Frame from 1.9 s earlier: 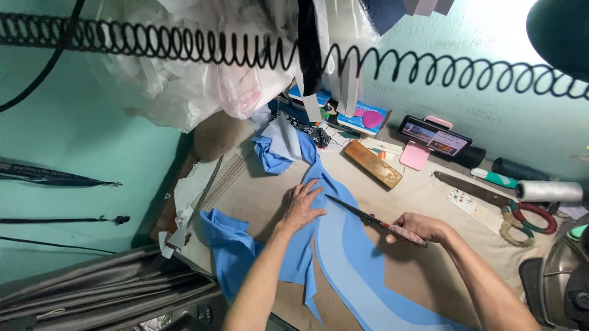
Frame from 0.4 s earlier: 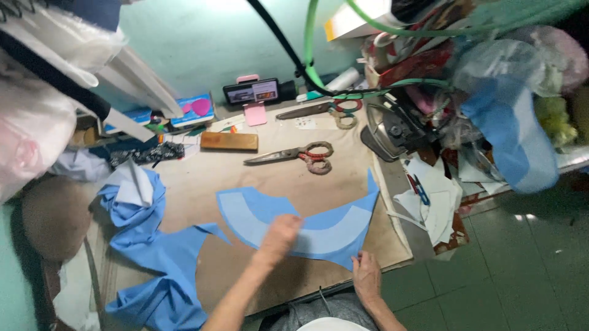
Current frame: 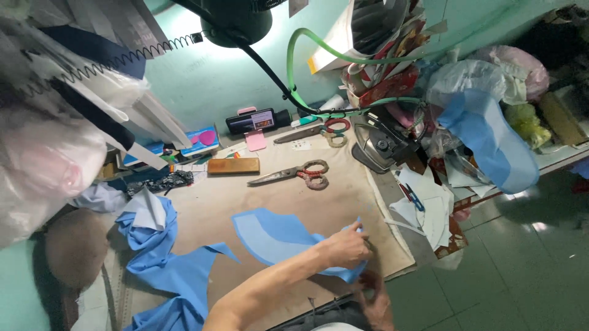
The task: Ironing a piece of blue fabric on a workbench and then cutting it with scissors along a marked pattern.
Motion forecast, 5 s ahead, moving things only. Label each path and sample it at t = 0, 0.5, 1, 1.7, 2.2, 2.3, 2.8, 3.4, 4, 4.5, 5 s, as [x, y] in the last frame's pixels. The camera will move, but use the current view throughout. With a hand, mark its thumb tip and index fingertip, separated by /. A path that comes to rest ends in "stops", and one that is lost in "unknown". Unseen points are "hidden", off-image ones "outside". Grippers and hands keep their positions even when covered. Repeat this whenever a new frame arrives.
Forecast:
curved blue fabric piece with pale interfacing: [296, 244] [264, 270] [293, 258] [295, 255] [289, 254] stops
narrow white interfacing strip: [404, 225] [404, 225] [404, 225] [404, 225] [396, 224] [396, 222] [354, 261] [319, 252] [312, 248] [313, 252] [313, 259]
left hand: [357, 255]/[357, 260] [224, 276]/[227, 266] [240, 268]/[230, 268] [229, 303]/[218, 306] [318, 275]/[317, 275] [342, 271]/[340, 270] [361, 265]/[359, 261] [316, 255]/[307, 241] [308, 248]/[312, 245] [298, 250]/[303, 250] [295, 258]/[285, 249]
right hand: [351, 288]/[362, 276] [318, 277]/[310, 276] [346, 241]/[349, 242] [358, 247]/[363, 250] [412, 231]/[411, 228] [411, 230]/[413, 228] [363, 259]/[356, 257] [331, 250]/[331, 248] [320, 246]/[317, 249] [321, 255]/[314, 250] [318, 262]/[316, 264]

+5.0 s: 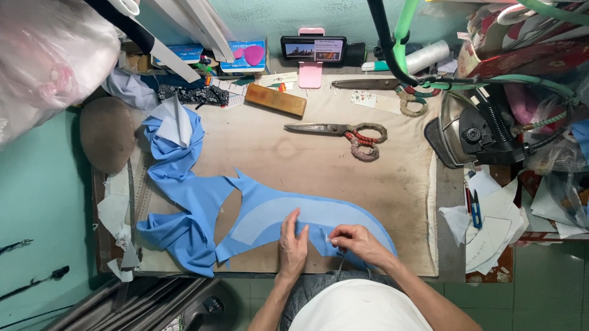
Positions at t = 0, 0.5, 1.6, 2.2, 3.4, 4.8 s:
narrow white interfacing strip: [327, 236] [329, 239] [327, 237] [319, 207] stops
left hand: [309, 228]/[302, 213] [320, 239]/[322, 240] [325, 236]/[328, 241] [311, 205]/[308, 207] [310, 202]/[305, 206] [309, 202]/[303, 205]
right hand: [332, 241]/[329, 241] [338, 238]/[337, 240] [330, 237]/[327, 233] [328, 208]/[331, 212] [347, 217]/[346, 209] [329, 224]/[324, 209]

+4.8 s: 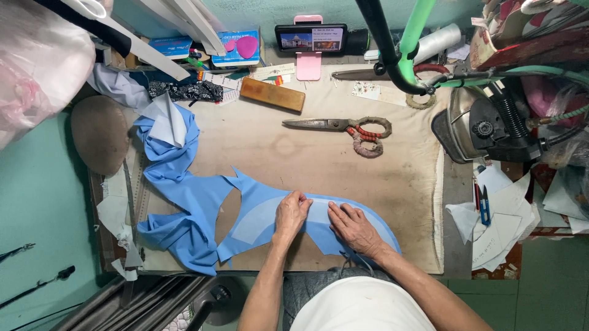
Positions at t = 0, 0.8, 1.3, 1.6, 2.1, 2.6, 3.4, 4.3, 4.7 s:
narrow white interfacing strip: [320, 201] [322, 200] [323, 200] [321, 200] [313, 198] [311, 197] [304, 198] hidden hidden
steam iron with green hose: [491, 125] [485, 119] [477, 148] [372, 215] [356, 213] [356, 213] [347, 213] [342, 212] [339, 211]
left hand: [310, 201]/[305, 204] [311, 199]/[303, 203] [312, 199]/[304, 203] [311, 201]/[306, 203] [309, 201]/[302, 202] [304, 199]/[298, 200] [302, 199]/[297, 200] [297, 198]/[292, 201] [293, 198]/[289, 200]
right hand: [331, 224]/[326, 209] [488, 118]/[514, 107] [468, 151]/[474, 141] [375, 213]/[381, 198] [355, 229]/[356, 215] [355, 230]/[356, 216] [344, 228]/[346, 214] [338, 226]/[342, 214] [335, 225]/[339, 211]

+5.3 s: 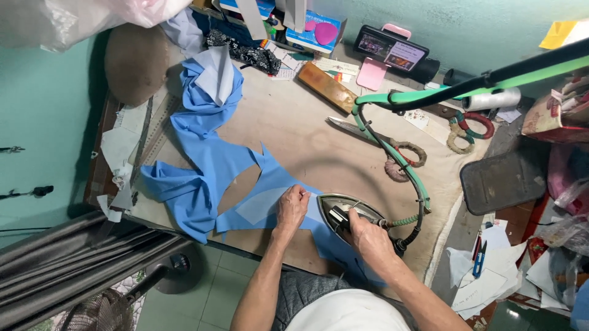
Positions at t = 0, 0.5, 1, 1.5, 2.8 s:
large scissors with red and beige wrapped handles: [383, 142] [383, 142] [383, 142] [383, 142] [388, 164]
steam iron with green hose: [352, 222] [348, 221] [347, 224] [486, 238] [529, 198]
right hand: [344, 232]/[352, 219] [342, 230]/[348, 220] [341, 230]/[347, 218] [480, 221]/[491, 227] [390, 189]/[397, 189]

